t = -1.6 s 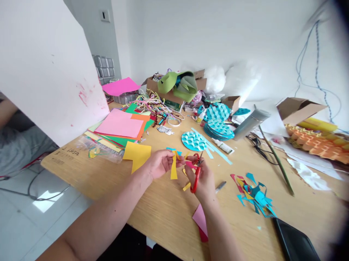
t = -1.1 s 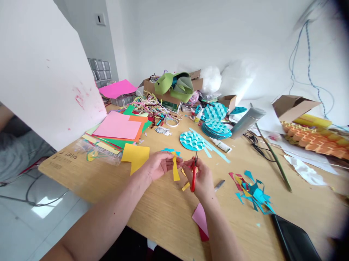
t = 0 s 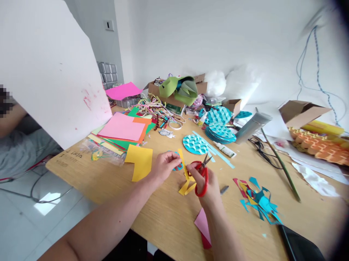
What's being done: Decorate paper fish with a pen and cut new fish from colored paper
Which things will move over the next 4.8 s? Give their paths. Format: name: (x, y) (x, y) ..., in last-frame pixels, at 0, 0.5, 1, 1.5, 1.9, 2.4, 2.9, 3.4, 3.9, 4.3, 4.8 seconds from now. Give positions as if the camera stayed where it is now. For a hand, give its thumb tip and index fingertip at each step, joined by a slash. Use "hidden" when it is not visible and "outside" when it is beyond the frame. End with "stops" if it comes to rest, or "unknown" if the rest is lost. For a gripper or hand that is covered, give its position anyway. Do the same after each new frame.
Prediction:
red-handled scissors: (202, 175) (191, 182) (190, 183) (188, 182) stops
right hand: (187, 164)/(188, 171) (184, 166)/(176, 180) (180, 166)/(175, 181) (176, 169)/(176, 182) (175, 168)/(176, 182) stops

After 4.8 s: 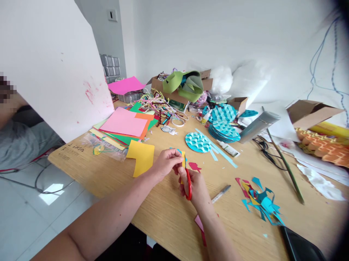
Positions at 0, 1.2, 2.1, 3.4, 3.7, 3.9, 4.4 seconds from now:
red-handled scissors: (188, 181) (189, 181) (197, 177) outside outside outside (200, 245)
narrow yellow paper strip: (183, 160) (184, 161) (179, 161) (183, 194) (190, 198) stops
left hand: (185, 159)/(181, 161) (186, 161)/(182, 162) (179, 153)/(175, 153) (191, 185)/(190, 186) (193, 182)/(197, 182) (188, 179)/(191, 178) (180, 174)/(187, 177)
right hand: (176, 166)/(178, 182) (176, 165)/(177, 180) (188, 163)/(186, 179) outside (239, 258)/(241, 257) (229, 258)/(234, 250) (194, 239)/(192, 225)

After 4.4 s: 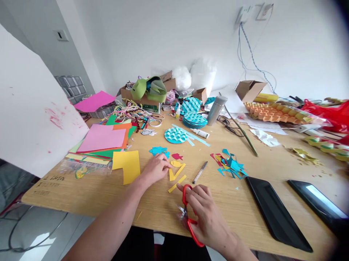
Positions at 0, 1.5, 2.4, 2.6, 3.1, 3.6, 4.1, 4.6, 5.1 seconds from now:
red-handled scissors: (189, 215) (187, 179) (204, 173) (211, 181) (209, 220) (212, 169) (188, 157) (186, 162) (185, 162)
small pink paper rectangle: (198, 201) (198, 201) (198, 201) (198, 201) (197, 201) (189, 159) (171, 152) (163, 148) (168, 153)
clear pen with dark cap: (200, 173) (200, 173) (201, 170) (201, 169) (205, 166) stops
yellow paper fish cutout: (176, 164) (174, 157) (172, 154) (172, 154) (172, 154) (172, 154) hidden hidden hidden
left hand: (166, 167)/(173, 168) (166, 167)/(175, 164) (173, 167)/(179, 164) (172, 166)/(178, 164) (171, 164)/(178, 162) (178, 162)/(179, 161) (169, 153)/(167, 158) (161, 148)/(161, 151) (167, 152)/(168, 155)
right hand: (185, 212)/(180, 202) (182, 173)/(180, 173) (206, 169)/(202, 172) (212, 178)/(210, 181) (213, 211)/(209, 222) (195, 164)/(201, 166) (173, 156)/(181, 156) (175, 154)/(178, 160) (171, 159)/(174, 165)

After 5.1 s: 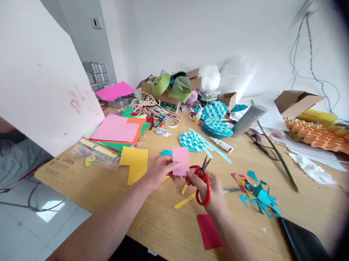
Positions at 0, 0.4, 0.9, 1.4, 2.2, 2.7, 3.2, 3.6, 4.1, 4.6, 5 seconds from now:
red-handled scissors: (202, 181) (192, 189) (190, 191) (192, 189) stops
small pink paper rectangle: (181, 161) (170, 151) (173, 153) stops
left hand: (182, 163)/(182, 165) (174, 152)/(173, 155) (178, 155)/(176, 157) (179, 158)/(178, 159) stops
right hand: (186, 172)/(187, 179) (180, 176)/(179, 190) (176, 176)/(179, 193) (177, 175)/(179, 192) (177, 174)/(181, 193) (177, 175)/(182, 193) stops

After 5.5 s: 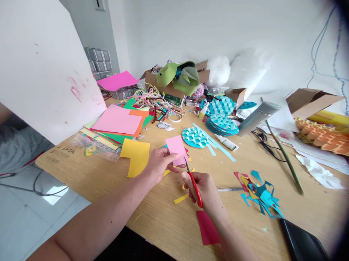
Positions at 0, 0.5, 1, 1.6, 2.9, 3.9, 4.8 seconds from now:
small pink paper rectangle: (176, 150) (178, 152) (178, 153) (179, 155) (180, 157) (180, 160) (180, 161)
left hand: (183, 156)/(183, 155) (184, 157)/(185, 157) (184, 154)/(183, 157) (184, 158)/(183, 160) (184, 159)/(185, 161) (182, 158)/(182, 163) (183, 161)/(185, 162)
right hand: (179, 171)/(186, 189) (180, 169)/(188, 188) (180, 170)/(187, 189) (180, 169)/(186, 189) (179, 170)/(184, 188) (178, 170)/(183, 189) (173, 180)/(183, 188)

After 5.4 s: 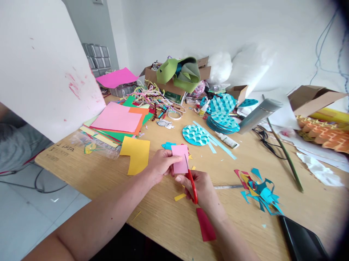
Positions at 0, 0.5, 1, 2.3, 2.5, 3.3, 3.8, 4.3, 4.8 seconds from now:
small pink paper rectangle: (180, 159) (178, 160) (179, 162) (179, 165) (179, 165) (179, 166) (179, 166) (179, 169) (180, 170)
right hand: (172, 176)/(184, 185) (173, 176)/(185, 187) (170, 181)/(180, 185) (169, 183)/(180, 186) (168, 182)/(180, 186) (168, 182)/(180, 186) (169, 182)/(180, 186) (171, 182)/(179, 186) (176, 182)/(182, 187)

